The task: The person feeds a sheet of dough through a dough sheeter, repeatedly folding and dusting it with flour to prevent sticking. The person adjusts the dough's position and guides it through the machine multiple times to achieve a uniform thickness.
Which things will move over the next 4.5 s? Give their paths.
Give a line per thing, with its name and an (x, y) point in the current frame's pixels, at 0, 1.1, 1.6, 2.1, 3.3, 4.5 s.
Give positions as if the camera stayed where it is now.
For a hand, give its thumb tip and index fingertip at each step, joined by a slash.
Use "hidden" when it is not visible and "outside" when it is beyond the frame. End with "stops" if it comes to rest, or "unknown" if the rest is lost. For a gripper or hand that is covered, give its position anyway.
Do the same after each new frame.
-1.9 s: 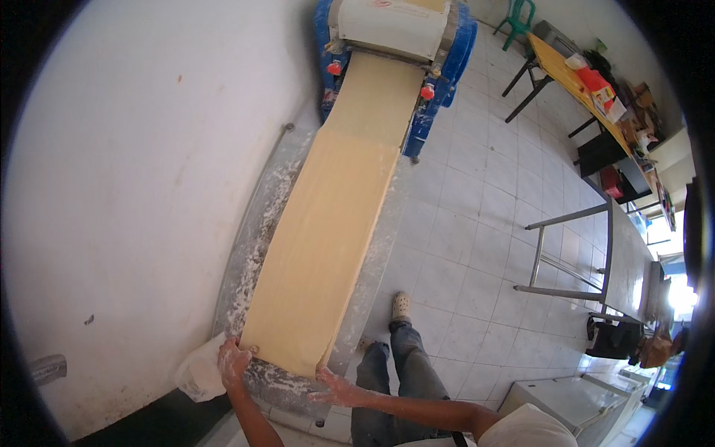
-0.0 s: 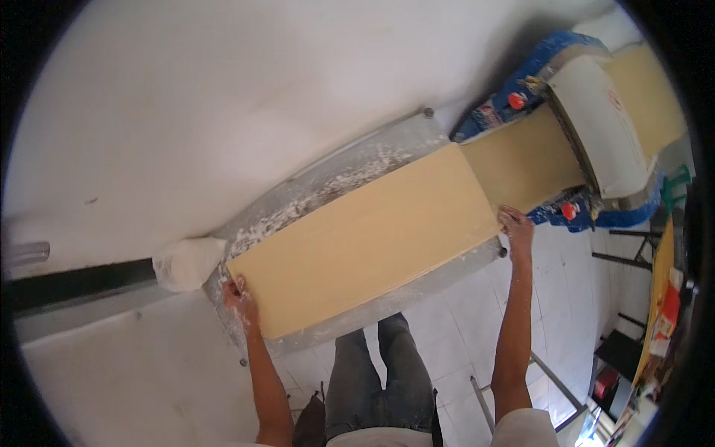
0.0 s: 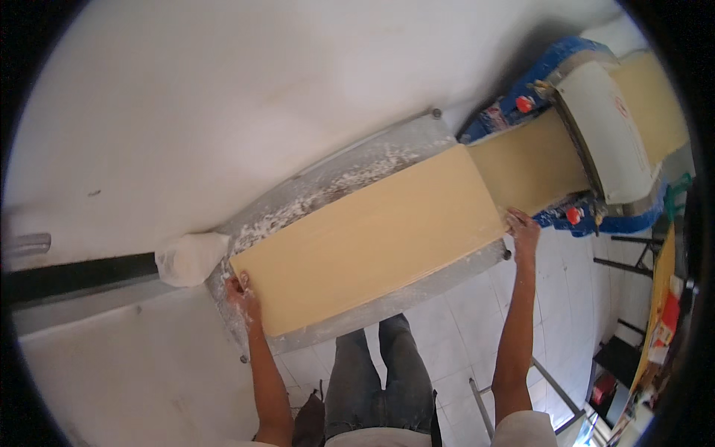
long yellow dough sheet: (389, 229) (359, 244) (379, 229) (398, 227) (391, 234) (643, 90)
left hand: (244, 274)/(242, 277) (280, 308)/(276, 302) (276, 313)/(273, 304) (290, 281)/(274, 258) (323, 286)/(304, 256) (637, 103)/(614, 73)
right hand: (508, 215)/(509, 208) (204, 258)/(206, 252) (287, 249)/(293, 238) (341, 236)/(352, 200) (442, 156)/(465, 138) (642, 143)/(634, 135)

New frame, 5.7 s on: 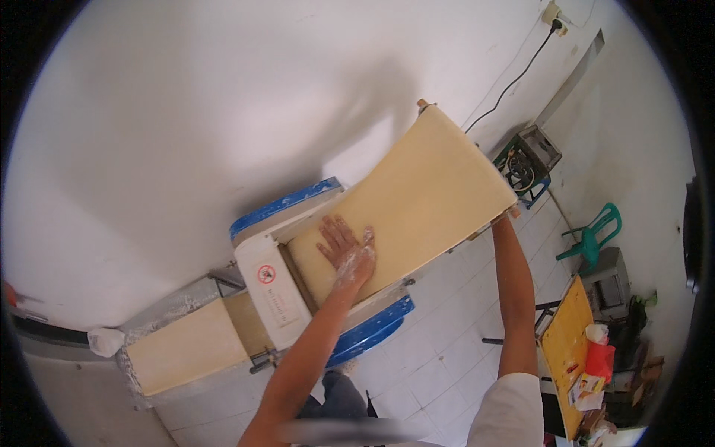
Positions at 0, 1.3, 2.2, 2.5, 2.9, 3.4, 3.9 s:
long yellow dough sheet: (413, 207) (264, 320) (233, 325) (216, 332) (207, 336) stops
left hand: (369, 230)/(335, 215) (279, 298)/(286, 285) (180, 320)/(180, 318) (157, 327)/(160, 324) (142, 333)/(143, 330) (138, 342)/(138, 339) (135, 341)/(134, 340)
right hand: (480, 182)/(472, 189) (297, 326)/(311, 326) (184, 371)/(199, 349) (156, 373)/(172, 351) (139, 375)/(155, 363) (136, 385)/(155, 377) (134, 390)/(154, 381)

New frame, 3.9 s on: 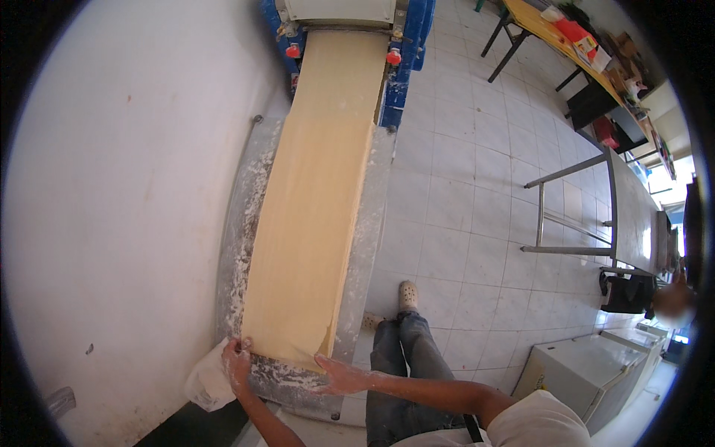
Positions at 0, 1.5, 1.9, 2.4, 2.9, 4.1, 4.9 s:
long yellow dough sheet: (315, 207) (314, 213) (313, 215) (318, 210) (306, 239) (303, 231) (310, 194)
left hand: (248, 339)/(246, 344) (284, 366)/(290, 372) (277, 363)/(281, 369) (274, 358)/(278, 365) (274, 354)/(274, 359) (329, 328)/(291, 319) (320, 327)/(290, 319)
right hand: (309, 393)/(313, 355) (377, 119)/(378, 117) (370, 115)/(361, 115) (372, 107)/(361, 102) (373, 112)/(367, 106) (246, 316)/(245, 309) (292, 238)/(285, 204)

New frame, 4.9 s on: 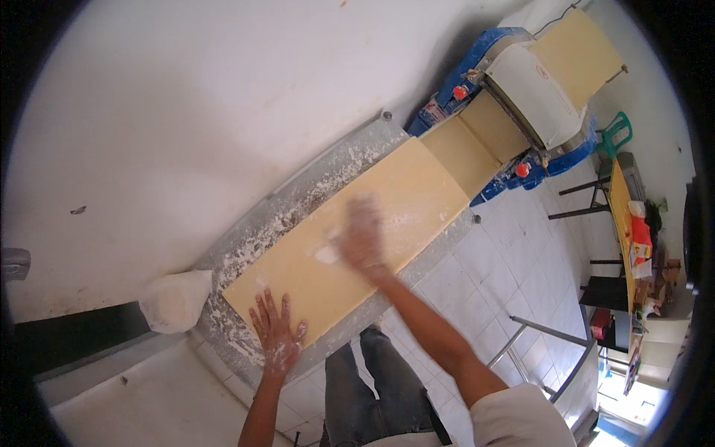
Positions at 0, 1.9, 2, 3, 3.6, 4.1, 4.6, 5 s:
long yellow dough sheet: (380, 212) (378, 223) (383, 216) (442, 173) (461, 150) (452, 154) (414, 195) (393, 200)
left hand: (301, 321)/(281, 295) (293, 306)/(261, 288) (307, 300)/(273, 281) (458, 124)/(452, 121) (422, 139)/(415, 142) (383, 163)/(380, 168) (305, 223)/(296, 225) (273, 251)/(266, 247)
right hand: (334, 233)/(352, 201) (344, 255)/(350, 220) (373, 226)/(381, 194) (451, 191)/(451, 187) (461, 191)/(452, 182) (426, 229)/(425, 209) (331, 303)/(338, 282) (294, 330)/(310, 302)

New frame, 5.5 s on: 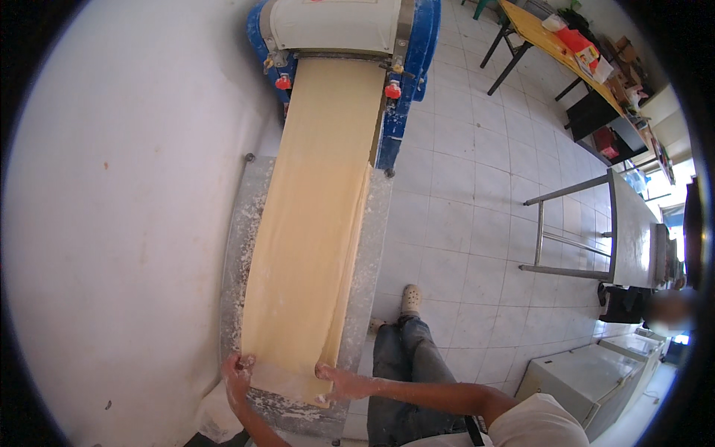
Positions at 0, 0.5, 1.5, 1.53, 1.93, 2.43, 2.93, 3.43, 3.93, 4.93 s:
long yellow dough sheet: (315, 223) (316, 224) (299, 263) (298, 265) (283, 281) (267, 310) (275, 309) (276, 287) (301, 274) (277, 296)
left hand: (253, 357)/(245, 355) (254, 371)/(256, 372) (262, 384)/(258, 384) (262, 384)/(258, 384) (257, 381)/(244, 379) (268, 379)/(262, 382) (298, 382)/(286, 382) (314, 390)/(297, 385) (315, 364)/(285, 355) (275, 380)/(257, 374)
right hand: (314, 398)/(312, 372) (323, 417)/(321, 394) (338, 421)/(325, 399) (338, 421)/(325, 401) (344, 424)/(324, 405) (336, 410)/(327, 401) (236, 411)/(239, 407) (283, 311)/(275, 295) (309, 177)/(314, 145) (288, 373)/(264, 358)

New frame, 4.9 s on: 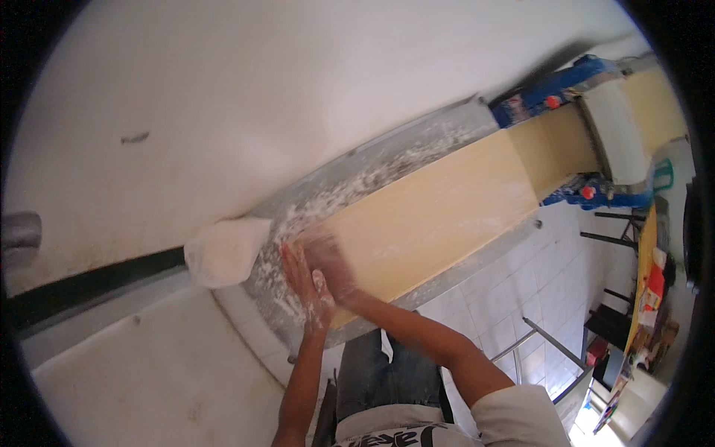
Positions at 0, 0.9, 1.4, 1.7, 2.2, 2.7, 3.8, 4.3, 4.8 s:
long yellow dough sheet: (436, 218) hidden (628, 97) (620, 98) (640, 100) (630, 102) (533, 167) (525, 168) (544, 152)
left hand: (318, 269)/(297, 246) (621, 170)/(609, 132) (625, 109)/(607, 86) (617, 111)/(601, 89) (618, 112)/(601, 90) (633, 117)/(614, 93) (547, 138)/(544, 126) (542, 142)/(537, 127) (513, 133)/(501, 137)
right hand: (312, 266)/(311, 236) (663, 107)/(654, 93) (621, 131)/(609, 129) (630, 136)/(621, 135) unknown

